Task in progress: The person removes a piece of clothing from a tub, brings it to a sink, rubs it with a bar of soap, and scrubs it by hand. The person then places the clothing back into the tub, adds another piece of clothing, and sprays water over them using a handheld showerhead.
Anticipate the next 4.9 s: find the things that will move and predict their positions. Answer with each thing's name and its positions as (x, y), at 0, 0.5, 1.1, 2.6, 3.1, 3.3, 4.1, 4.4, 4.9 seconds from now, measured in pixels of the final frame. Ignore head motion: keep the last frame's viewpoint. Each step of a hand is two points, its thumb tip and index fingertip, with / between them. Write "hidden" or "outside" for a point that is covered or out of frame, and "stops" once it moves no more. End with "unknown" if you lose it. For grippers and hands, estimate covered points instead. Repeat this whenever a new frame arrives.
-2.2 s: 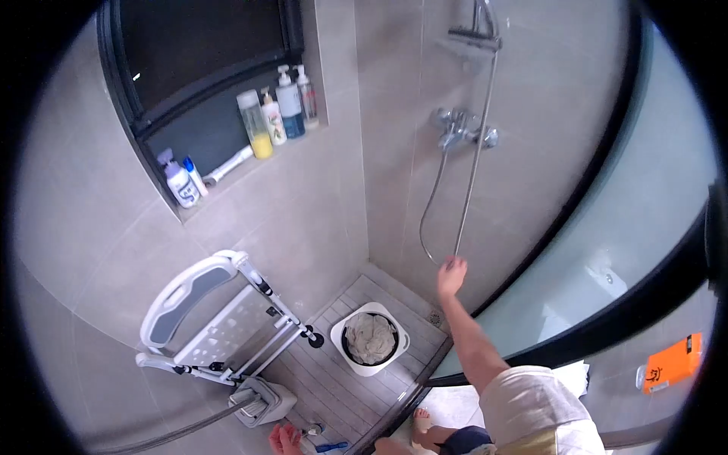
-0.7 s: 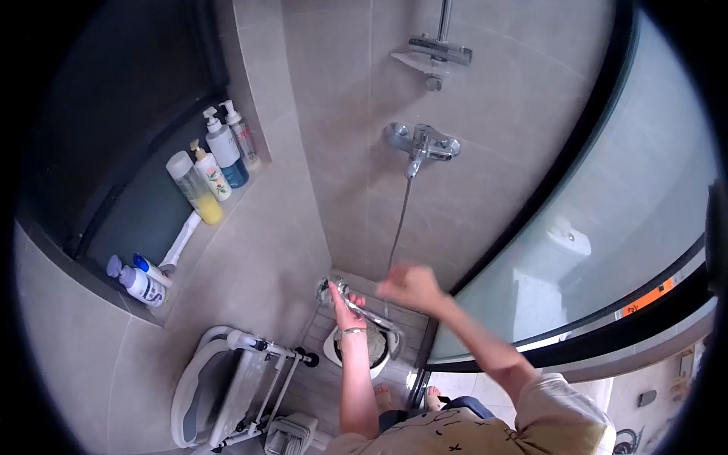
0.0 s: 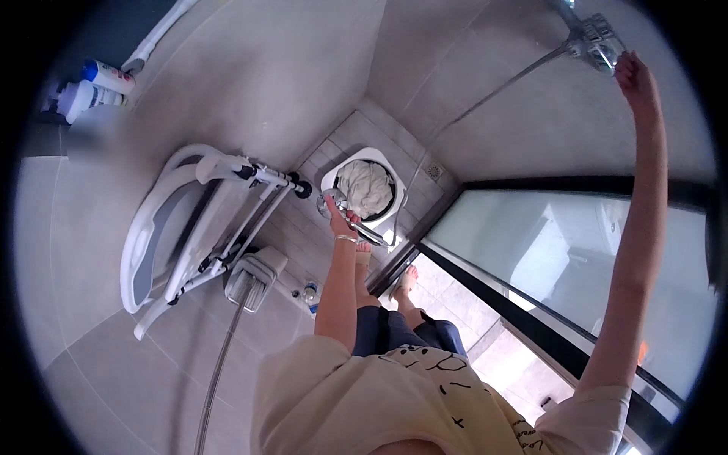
chrome handheld showerhead: (345, 216) (349, 221) (366, 219) (359, 208) (351, 233) (348, 230) (349, 234) (350, 222) (358, 210)
white and teal laundry tub: (364, 188) (364, 188) (364, 188) (363, 193) (355, 219) stops
bundle of cream clothing: (365, 187) (365, 187) (365, 187) (365, 187) (365, 187) (365, 187) (352, 217) stops
chrome faucet lever: (609, 53) (586, 54) hidden hidden hidden hidden hidden hidden hidden
left hand: (325, 197)/(344, 209) (332, 208)/(348, 220) (351, 219)/(366, 223) (348, 222)/(347, 224) (344, 251)/(342, 251) (342, 248)/(336, 246) (344, 231)/(347, 232) (346, 216)/(347, 217) (357, 199)/(358, 203)
right hand: (629, 47)/(627, 58) (592, 73)/(578, 76) (356, 185)/(350, 194) (360, 220)/(367, 212) (353, 241)/(359, 233) (350, 240)/(355, 234) (349, 227)/(349, 218) stops

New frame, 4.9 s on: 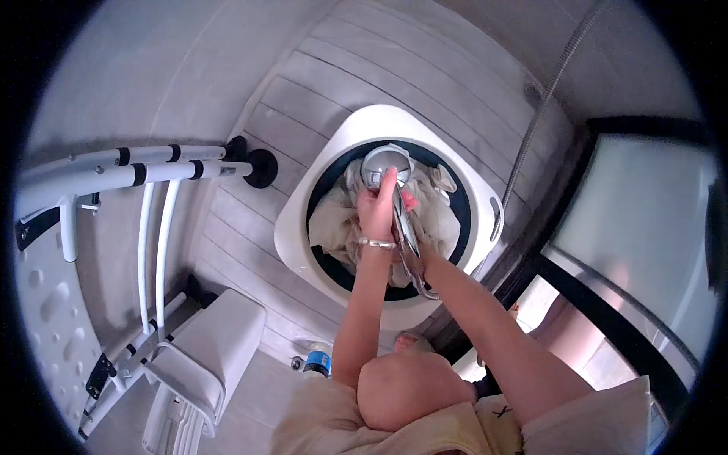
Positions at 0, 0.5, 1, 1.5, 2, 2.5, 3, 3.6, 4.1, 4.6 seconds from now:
chrome handheld showerhead: (395, 196) (401, 207) (422, 205) (436, 188) (431, 182) (401, 184) (384, 182) (355, 282) (347, 302) (340, 296)
bundle of cream clothing: (384, 216) (391, 221) (381, 250) (395, 241) (393, 264) (387, 266) (379, 264) (389, 275) (391, 265) (379, 243)
left hand: (390, 171)/(395, 181) (395, 173)/(399, 184) (419, 188)/(408, 191) (398, 195)/(356, 181) (408, 266)/(381, 259) (400, 276)/(367, 271) (413, 270)/(363, 256) (345, 292)/(375, 276) (322, 303)/(358, 302) (311, 293)/(349, 297)
right hand: (377, 232)/(370, 214) (380, 235)/(372, 218) (441, 190)/(429, 186) (437, 204)/(450, 171) (432, 196)/(441, 168) (404, 200)/(414, 177) (375, 200)/(400, 182) (368, 305)/(389, 287) (382, 292)/(380, 271) (379, 224)/(380, 201)

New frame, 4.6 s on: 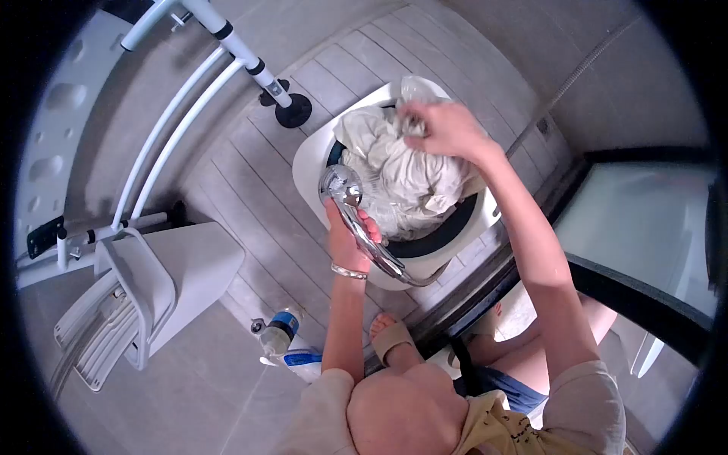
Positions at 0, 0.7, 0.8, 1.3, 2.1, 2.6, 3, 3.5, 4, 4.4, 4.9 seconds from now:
chrome handheld showerhead: (351, 213) (340, 225) (352, 228) (359, 223) (396, 184) (391, 195) (388, 191) (380, 210) (383, 194) (372, 212) (377, 199)
bundle of cream clothing: (407, 162) (407, 176) (407, 176) (413, 191) (414, 176) (413, 183) (412, 174) (407, 178) (409, 174) stops
left hand: (322, 201)/(361, 216) (356, 221)/(359, 224) (365, 223)/(366, 224) (364, 218)/(362, 221) (408, 180)/(412, 197) (403, 189)/(410, 209) (399, 190)/(405, 207) (393, 206)/(400, 219) (393, 192)/(401, 207) (384, 205)/(396, 221) (391, 197)/(399, 210)
right hand: (413, 141)/(417, 125) (371, 130)/(381, 128) (372, 132)/(381, 128) (377, 153)/(388, 151) (399, 176)/(400, 165) (386, 149)/(391, 147) (389, 188)/(391, 172) (379, 136)/(383, 139) (387, 174)/(390, 162) (380, 138)/(386, 147) (383, 171)/(384, 164)

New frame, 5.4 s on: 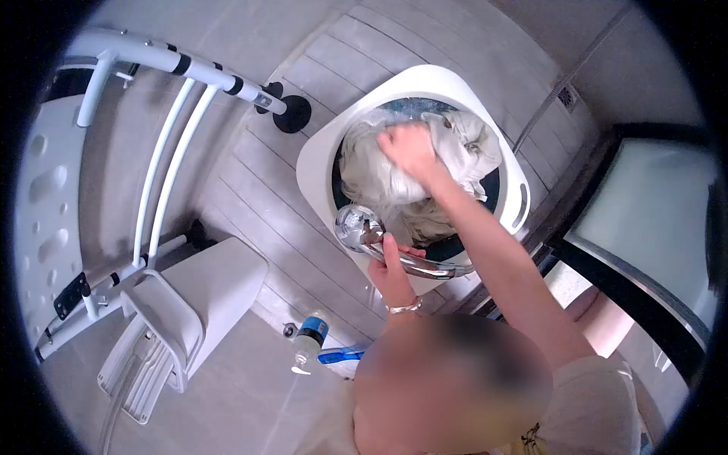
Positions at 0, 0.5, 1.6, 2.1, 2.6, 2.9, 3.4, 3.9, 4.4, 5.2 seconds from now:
chrome handheld showerhead: (375, 245) (380, 220) (380, 213) (364, 260) (374, 254) (382, 247) (377, 258) (410, 255) (429, 237) (444, 214)
left hand: (385, 237)/(404, 248) (390, 215)/(403, 225) (389, 214)/(403, 223) (369, 257)/(394, 262) (380, 250)/(407, 255) (388, 244)/(415, 250) (388, 253)/(410, 257) (430, 253)/(441, 260) (451, 238)/(456, 246) (463, 213)/(471, 225)
right hand: (382, 145)/(392, 142) (389, 152)/(396, 147) (386, 149)/(395, 147) (386, 143)/(393, 129) (368, 198)/(364, 179) (369, 199)/(364, 179) (391, 248)/(374, 230) (435, 230)/(416, 215) (452, 154)/(459, 146) (451, 144)/(456, 142)

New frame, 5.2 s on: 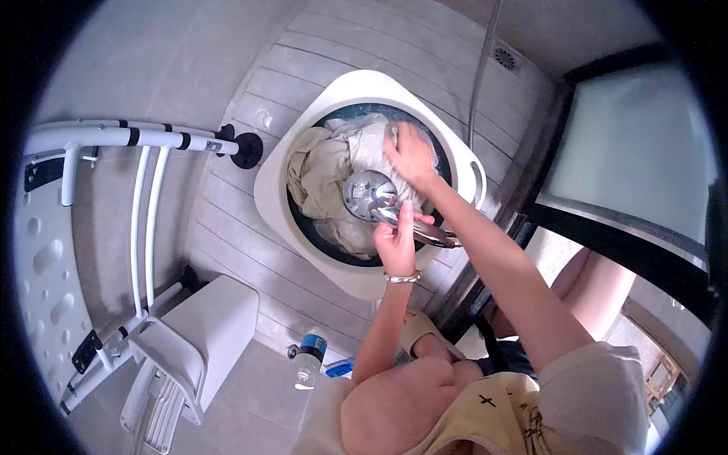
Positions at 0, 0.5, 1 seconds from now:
chrome handheld showerhead: (388, 210) (375, 177) (367, 187)
left hand: (407, 205)/(419, 214) (385, 171)/(399, 186) (377, 176)/(394, 193)
right hand: (388, 141)/(397, 136) (367, 149)/(364, 128) (361, 142)/(368, 134)

